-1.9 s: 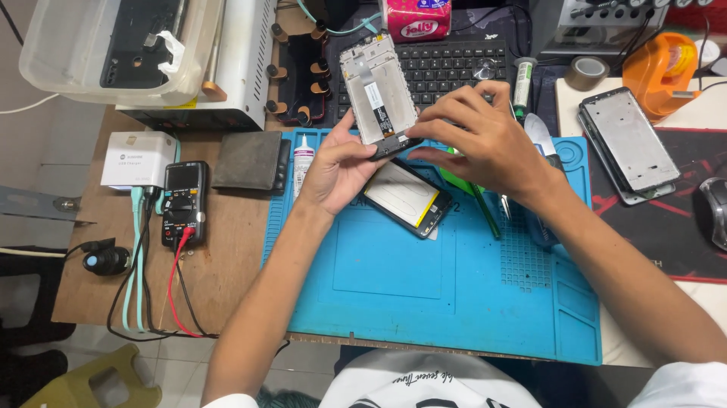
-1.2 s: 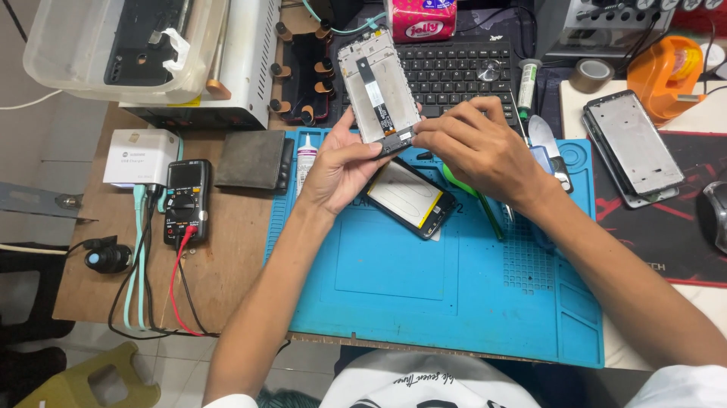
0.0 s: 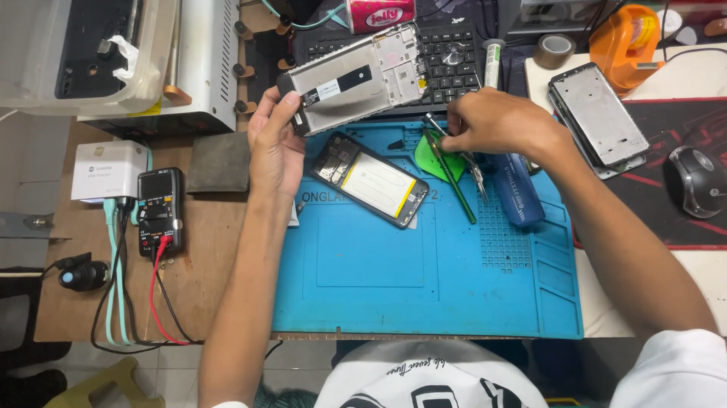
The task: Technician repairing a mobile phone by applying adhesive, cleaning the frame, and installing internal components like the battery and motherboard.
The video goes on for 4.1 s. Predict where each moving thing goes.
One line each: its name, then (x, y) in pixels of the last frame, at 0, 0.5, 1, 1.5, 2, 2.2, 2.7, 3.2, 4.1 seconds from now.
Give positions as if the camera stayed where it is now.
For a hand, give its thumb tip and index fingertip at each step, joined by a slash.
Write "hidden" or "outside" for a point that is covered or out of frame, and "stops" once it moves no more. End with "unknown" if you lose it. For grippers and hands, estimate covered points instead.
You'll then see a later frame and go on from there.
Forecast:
phone frame with flex cable: (352, 80) (345, 150) (352, 179) (353, 171) (365, 180) (368, 183) (376, 193) (388, 212) (386, 208)
black precision screwdriver: (448, 138) (458, 95) (440, 160) (439, 163) (448, 158) (448, 158) (472, 143) (483, 137) (480, 139)
left hand: (295, 98)/(286, 87) (299, 93)/(304, 100) (350, 120)/(353, 102) (343, 118)/(346, 98) (353, 123)/(370, 118) (360, 127)/(382, 126) (377, 138)/(398, 139) (425, 175)/(432, 163) (427, 179)/(429, 166)
right hand: (443, 146)/(462, 141) (444, 111)/(449, 82) (431, 174)/(429, 157) (429, 183)/(426, 166) (441, 172)/(436, 153) (440, 174)/(435, 155) (460, 153)/(460, 134) (482, 139)/(482, 120) (474, 143)/(474, 124)

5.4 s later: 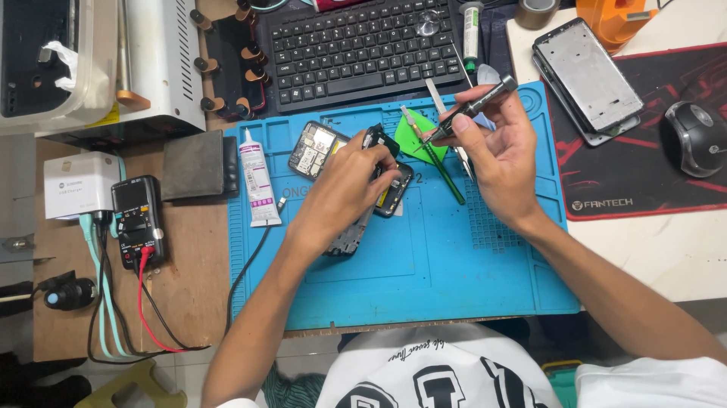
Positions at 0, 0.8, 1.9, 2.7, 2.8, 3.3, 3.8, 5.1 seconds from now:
phone frame with flex cable: (354, 227) (349, 183) (360, 198) (370, 200) (373, 202) (377, 203) (381, 209) (380, 210)
black precision screwdriver: (467, 112) (417, 150) (462, 115) (457, 137) (452, 127) (446, 139) (428, 150) (420, 155)
left hand: (389, 176)/(390, 174) (371, 138)/(384, 129) (399, 165)/(403, 145) (403, 164)/(405, 156) (410, 165)/(413, 140) (388, 138)/(402, 114) (390, 148)/(404, 114) (393, 148)/(398, 117)
right hand: (459, 116)/(461, 94) (411, 169)/(405, 149) (453, 120)/(456, 100) (436, 142)/(449, 124) (437, 139)/(444, 113) (441, 153)/(477, 140) (426, 162)/(448, 141) (410, 165)/(438, 142)

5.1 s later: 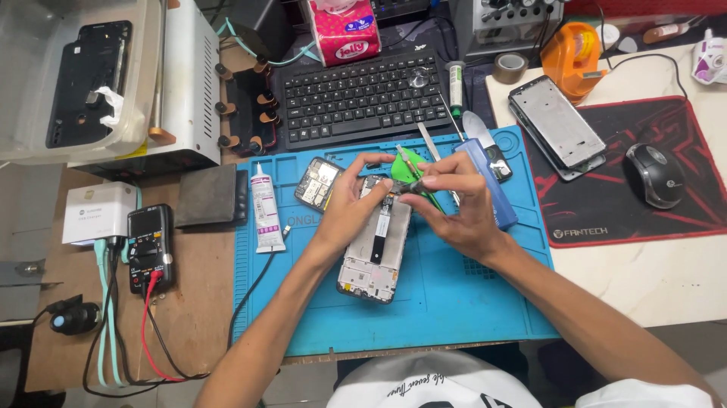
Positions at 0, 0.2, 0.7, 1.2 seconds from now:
right hand: (405, 196)/(428, 175) (407, 193)/(420, 172) (403, 199)/(422, 184) (403, 196)/(414, 176)

